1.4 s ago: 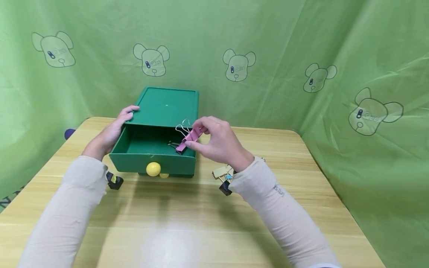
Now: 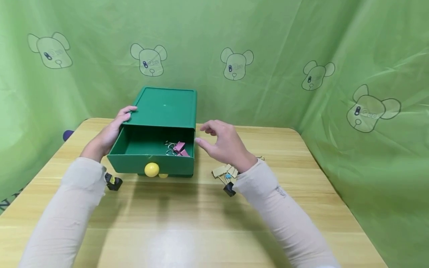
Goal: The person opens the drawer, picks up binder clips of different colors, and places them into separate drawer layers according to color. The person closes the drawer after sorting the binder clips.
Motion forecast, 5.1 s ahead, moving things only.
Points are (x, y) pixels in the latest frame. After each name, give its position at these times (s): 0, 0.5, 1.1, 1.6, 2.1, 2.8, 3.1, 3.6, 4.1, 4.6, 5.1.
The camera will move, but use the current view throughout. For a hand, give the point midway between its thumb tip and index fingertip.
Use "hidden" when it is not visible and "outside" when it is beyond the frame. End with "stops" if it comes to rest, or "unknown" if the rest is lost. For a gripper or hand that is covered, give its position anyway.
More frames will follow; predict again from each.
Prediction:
pink binder clip: hidden hidden hidden (249, 159) (248, 159) (249, 162) (250, 162) (252, 160) (251, 157) (247, 154) (243, 152)
right hand: (209, 136) (231, 140) (250, 145) (262, 151) (260, 159) (259, 160) (259, 159) (262, 158) (260, 155) (255, 153) (252, 151)

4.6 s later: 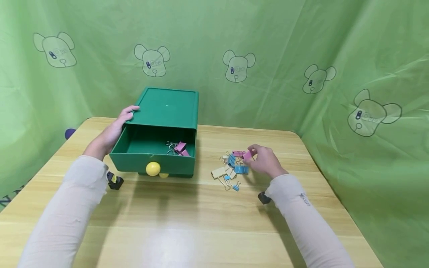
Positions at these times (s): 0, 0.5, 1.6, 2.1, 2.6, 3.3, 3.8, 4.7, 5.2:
pink binder clip: (248, 156) (244, 154) (237, 148) (233, 146) (232, 144) (229, 143) (223, 141) (213, 139) (207, 138)
right hand: (256, 155) (253, 153) (246, 147) (243, 145) (241, 144) (238, 143) (232, 141) (222, 140) (216, 139)

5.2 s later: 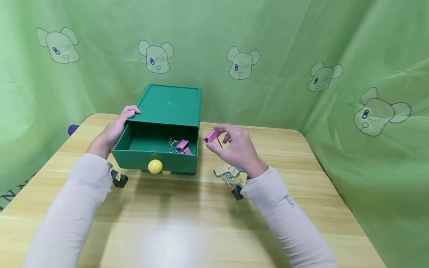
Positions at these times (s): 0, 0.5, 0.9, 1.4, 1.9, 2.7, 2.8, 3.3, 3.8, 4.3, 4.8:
pink binder clip: (211, 136) (208, 134) (204, 132) (198, 130) (191, 129) (180, 124) (178, 124) (175, 124) (156, 149) stops
right hand: (220, 137) (217, 136) (213, 133) (207, 131) (201, 129) (190, 125) (189, 125) (186, 125) (190, 125) (207, 127) (226, 131)

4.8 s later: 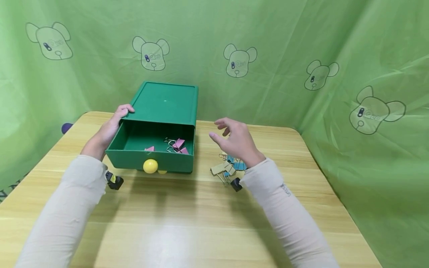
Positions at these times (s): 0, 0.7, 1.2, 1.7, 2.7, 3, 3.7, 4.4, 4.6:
pink binder clip: hidden hidden (237, 151) (239, 151) (242, 151) (243, 150) (244, 146) (242, 141) (241, 141)
right hand: (223, 130) (242, 136) (251, 146) (252, 149) (255, 148) (256, 147) (257, 145) (255, 141) (254, 140)

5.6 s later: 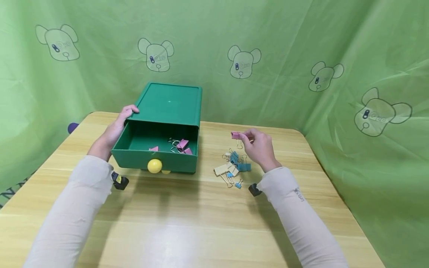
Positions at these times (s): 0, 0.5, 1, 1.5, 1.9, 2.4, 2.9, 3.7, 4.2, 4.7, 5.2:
pink binder clip: (237, 136) (232, 133) (229, 132) (224, 129) (220, 127) (217, 126) (214, 125) (209, 121) (204, 121) (196, 122) (182, 125)
right hand: (251, 136) (248, 134) (245, 132) (242, 131) (238, 129) (235, 128) (232, 128) (226, 124) (222, 124) (214, 124) (200, 126)

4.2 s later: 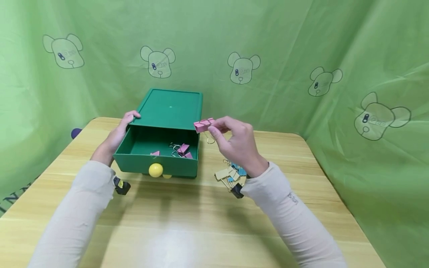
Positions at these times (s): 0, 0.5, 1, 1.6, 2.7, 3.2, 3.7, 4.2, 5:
pink binder clip: (204, 125) (196, 126) (182, 129) (174, 141) (165, 148) (165, 148) (165, 148) hidden hidden
green drawer with yellow knob: (158, 153) (158, 153) (158, 153) (158, 153) (158, 153) (159, 153) (162, 149) (166, 138) (165, 135)
left hand: (148, 115) (148, 115) (148, 115) (147, 115) (147, 113) (147, 128) (147, 133) (150, 127) (153, 125)
right hand: (221, 128) (213, 128) (200, 130) (198, 127) (199, 137) (196, 139) (196, 137) (200, 131) (195, 147)

